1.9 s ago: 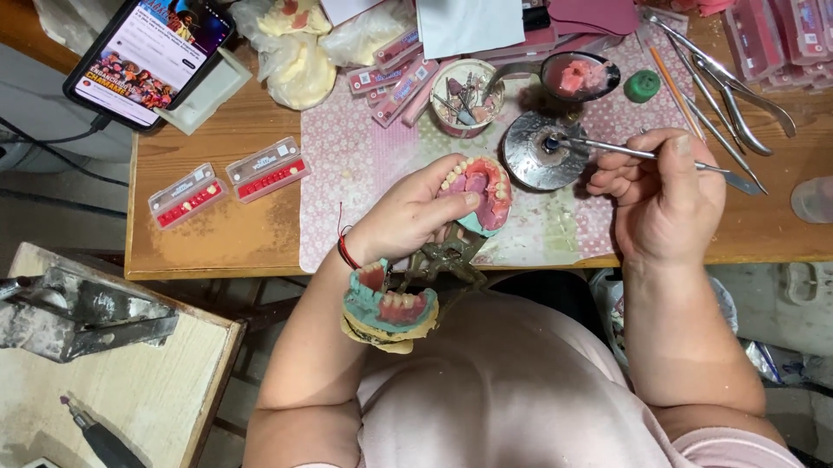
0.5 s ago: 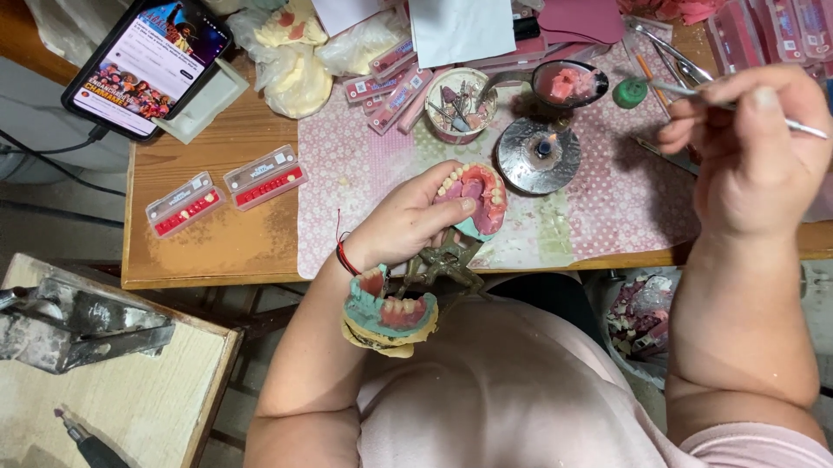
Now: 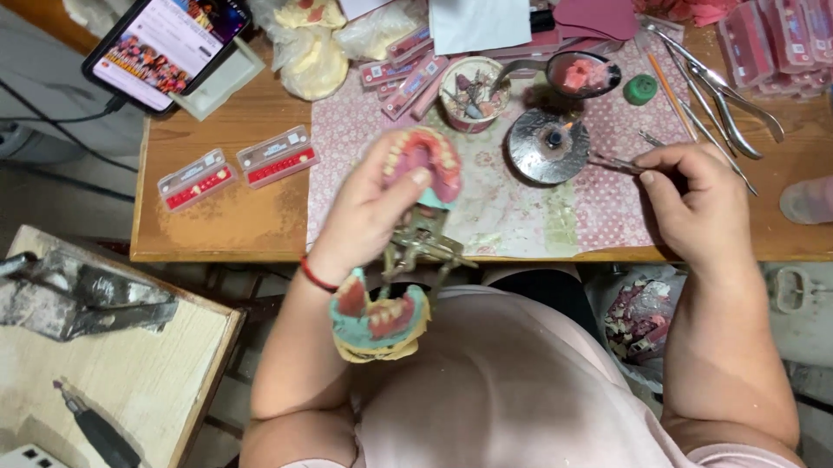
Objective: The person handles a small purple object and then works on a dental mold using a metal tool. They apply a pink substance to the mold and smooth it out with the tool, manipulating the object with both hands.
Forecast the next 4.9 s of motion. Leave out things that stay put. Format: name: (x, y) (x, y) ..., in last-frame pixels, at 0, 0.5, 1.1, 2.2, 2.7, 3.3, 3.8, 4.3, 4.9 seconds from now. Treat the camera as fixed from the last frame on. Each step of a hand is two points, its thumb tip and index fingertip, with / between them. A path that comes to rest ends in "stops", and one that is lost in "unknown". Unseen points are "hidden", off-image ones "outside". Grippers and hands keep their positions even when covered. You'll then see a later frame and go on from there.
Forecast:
dental mold with wax dentures on a hinged metal articulator: (410, 244) (213, 296) (233, 279) (422, 192) stops
small white artificial tooth: hidden hidden hidden (434, 94) (424, 119) (430, 125) stops
left hand: (428, 174)/(435, 139) (165, 232)/(150, 209) (187, 224)/(175, 197) (386, 145)/(364, 107) (398, 149)/(375, 110) stops
right hand: (649, 173)/(644, 163) (531, 212)/(530, 211) (356, 169)/(350, 156) (422, 101)/(441, 72) (418, 130)/(428, 106) (417, 144)/(431, 91) (431, 122)/(430, 118) (427, 121)/(429, 125) (435, 125)/(431, 126)

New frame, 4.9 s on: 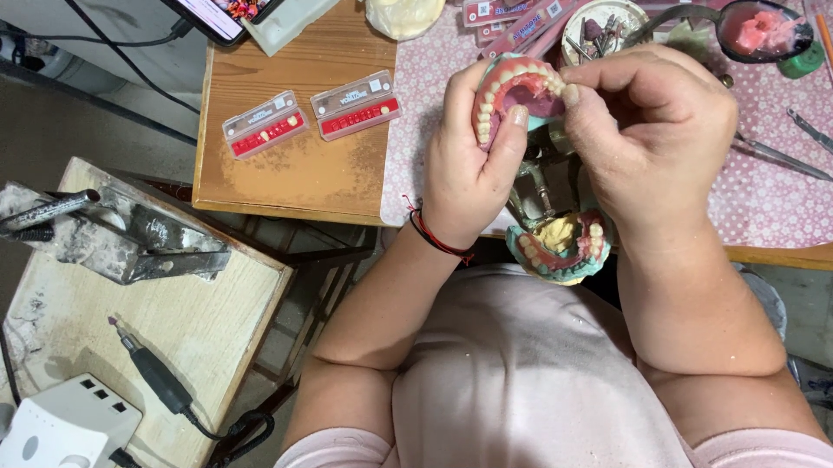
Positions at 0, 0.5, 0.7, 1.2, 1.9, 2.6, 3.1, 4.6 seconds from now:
dental mold with wax dentures on a hinged metal articulator: (540, 169) (539, 170) (539, 169) (539, 171) (529, 162) (530, 162) (534, 162) (586, 210)
left hand: (514, 115)/(494, 66) (514, 116)/(493, 68) (515, 116)/(493, 66) (514, 115)/(498, 67) (507, 101)/(489, 62) (501, 98)/(480, 55) (504, 99)/(487, 57) (519, 319)/(598, 152)
right hand: (573, 83)/(568, 84) (570, 83)/(564, 88) (571, 83)/(564, 88) (543, 86)/(565, 89) (630, 102)/(648, 90) (830, 19)/outside (826, 0)/(820, 4) (576, 292)/(625, 149)

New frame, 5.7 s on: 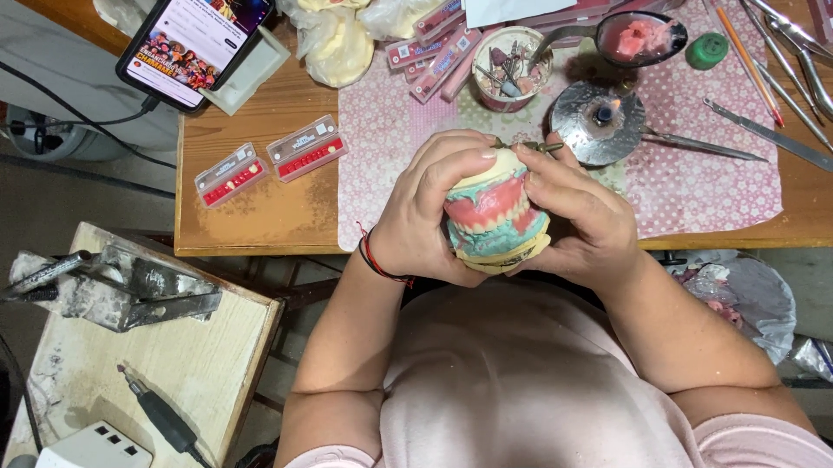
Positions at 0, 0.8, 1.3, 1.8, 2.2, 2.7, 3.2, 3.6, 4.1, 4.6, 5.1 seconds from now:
right hand: (505, 260)/(529, 186) (503, 257)/(531, 185) (518, 263)/(554, 175) (511, 251)/(543, 197) (512, 250)/(542, 197) (513, 248)/(540, 200) (514, 252)/(538, 200) (515, 249)/(539, 201) (515, 253)/(538, 202) (514, 253)/(536, 203) (509, 255)/(544, 183)

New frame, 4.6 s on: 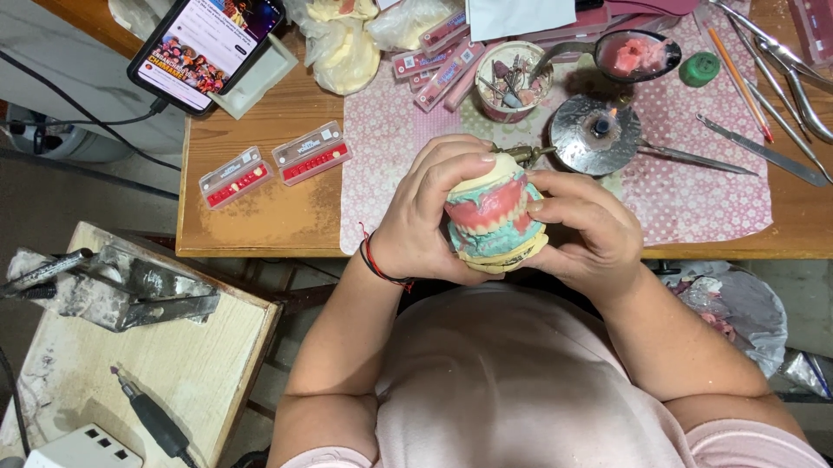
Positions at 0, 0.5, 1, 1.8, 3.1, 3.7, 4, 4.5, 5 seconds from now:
left hand: (510, 254)/(486, 162) (512, 261)/(486, 162) (513, 261)/(489, 162) (510, 266)/(489, 162) (505, 259)/(468, 160) (510, 247)/(482, 154) (510, 247)/(482, 158) (509, 256)/(497, 146) (505, 272)/(493, 163)
right hand: (515, 257)/(537, 209) (510, 258)/(545, 189) (510, 259)/(535, 189) (514, 266)/(558, 188) (511, 258)/(538, 185) (517, 253)/(532, 177) (518, 254)/(534, 178) (526, 262)/(586, 177) (510, 264)/(587, 210)

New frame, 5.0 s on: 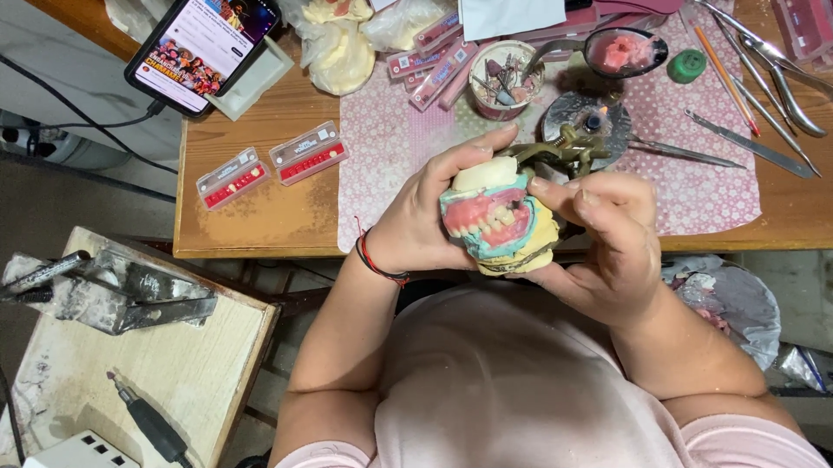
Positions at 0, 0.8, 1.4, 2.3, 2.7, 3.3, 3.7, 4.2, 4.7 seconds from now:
dental mold with wax dentures on a hinged metal articulator: (500, 211) (494, 182) (487, 165) (487, 167) (489, 166) (492, 167) (492, 170) (499, 177) (500, 175)
metal wax spatula: (686, 153) (689, 150) (690, 148) (757, 96) (730, 89) (724, 91) (687, 125) stops
left hand: (505, 266)/(491, 157) (496, 242)/(458, 142) (503, 229)/(441, 138) (509, 232)/(442, 134) (509, 235)/(446, 138) (510, 234)/(449, 138) (512, 235)/(451, 139) (523, 245)/(459, 147) (525, 243)/(457, 146)
right hand: (510, 258)/(585, 201) (616, 174)/(620, 178) (660, 193)/(696, 133) (754, 79)/(729, 79) (736, 77)/(705, 76) (744, 84)/(711, 81) (708, 122)/(682, 118) stops

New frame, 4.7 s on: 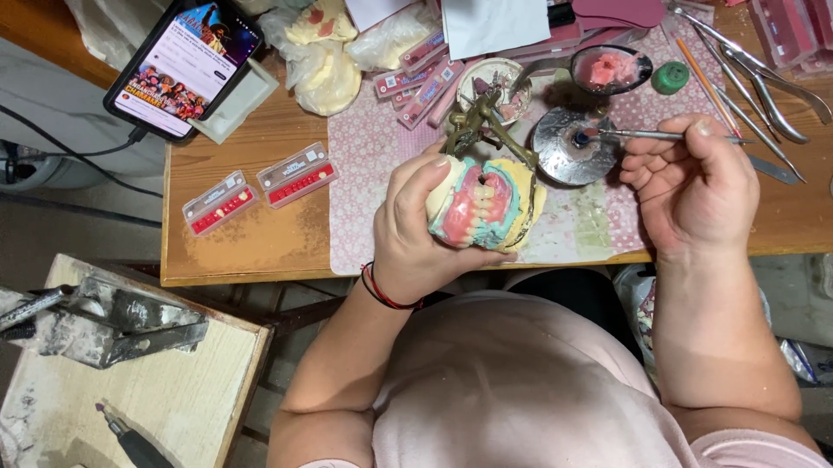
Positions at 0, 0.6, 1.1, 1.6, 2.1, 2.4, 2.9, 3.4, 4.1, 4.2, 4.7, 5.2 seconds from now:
metal wax spatula: (665, 135) (604, 187) (604, 198) (663, 165) (748, 107) (741, 110) (726, 102) (697, 113) (680, 95) (683, 96) (680, 117) (676, 130)
right hand: (690, 129)/(665, 128) (623, 180)/(594, 177) (623, 199)/(599, 190) (679, 168)/(643, 150) (739, 99)/(728, 92) (727, 102)/(717, 95) (741, 94)/(720, 87) (696, 104)/(675, 95) (676, 86)/(658, 79) (675, 86)/(659, 77) (697, 105)/(669, 107) (695, 123)/(668, 122)

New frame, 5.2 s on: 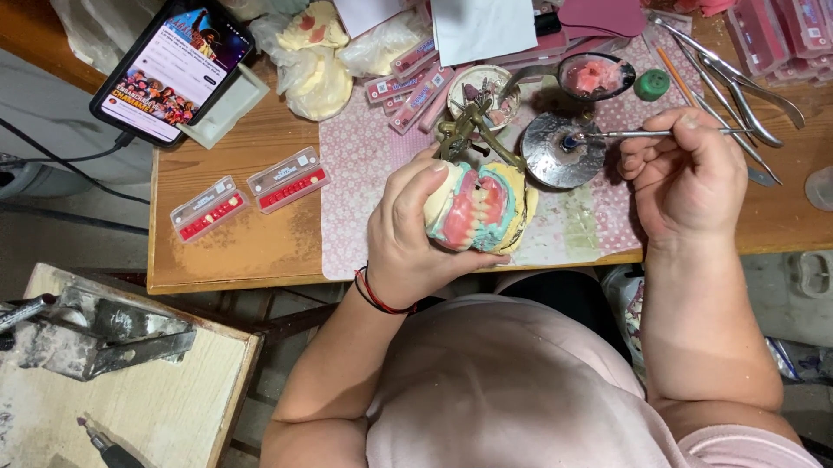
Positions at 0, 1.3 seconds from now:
metal wax spatula: (661, 133) (604, 209)
right hand: (679, 126)/(653, 125) (614, 215)/(593, 200)

